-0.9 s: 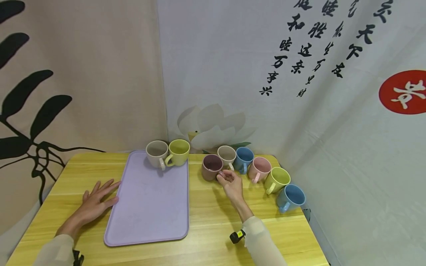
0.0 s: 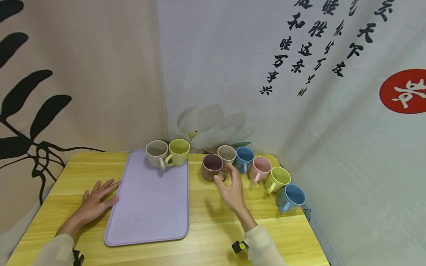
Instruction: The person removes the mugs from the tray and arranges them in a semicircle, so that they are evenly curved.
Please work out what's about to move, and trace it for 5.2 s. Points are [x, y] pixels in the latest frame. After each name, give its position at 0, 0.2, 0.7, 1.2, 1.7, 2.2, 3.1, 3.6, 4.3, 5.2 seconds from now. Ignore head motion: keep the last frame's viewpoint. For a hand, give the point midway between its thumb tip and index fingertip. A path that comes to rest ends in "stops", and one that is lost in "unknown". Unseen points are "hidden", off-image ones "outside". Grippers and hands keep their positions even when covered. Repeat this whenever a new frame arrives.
right hand: [217, 169] [212, 168] [192, 169] [177, 168] [169, 165] [166, 164] [161, 161] [164, 162] [175, 162] [179, 165]

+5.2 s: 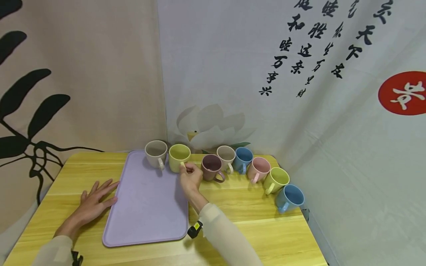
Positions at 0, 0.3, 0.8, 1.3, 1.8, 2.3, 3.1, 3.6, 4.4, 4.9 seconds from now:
yellow-green mug: [180, 157] [182, 160] [183, 164] [188, 172] [195, 180] [204, 185] stops
right hand: [178, 166] [180, 169] [184, 175] [193, 183] [204, 187] [214, 189] [216, 187] stops

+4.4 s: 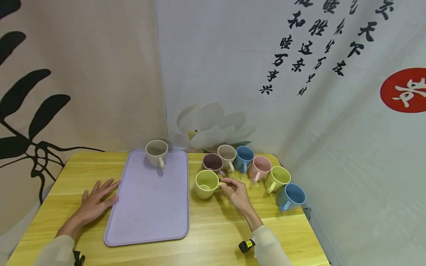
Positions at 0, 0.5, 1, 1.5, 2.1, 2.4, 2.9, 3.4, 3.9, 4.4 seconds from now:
right hand: [217, 183] [217, 184] [218, 184] [222, 178] [211, 174] [200, 174] [183, 172] [166, 171] [158, 167] [156, 164]

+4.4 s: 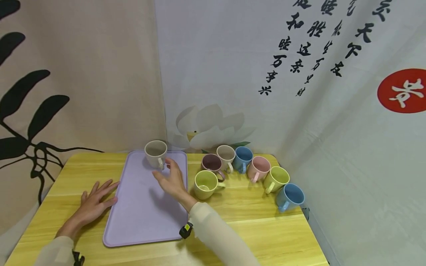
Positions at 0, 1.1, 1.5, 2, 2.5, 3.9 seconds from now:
light grey mug: [156, 153] [156, 156] [158, 160] [156, 167] [157, 176] [189, 202]
right hand: [156, 164] [156, 164] [159, 166] [160, 173] [163, 182] [199, 206]

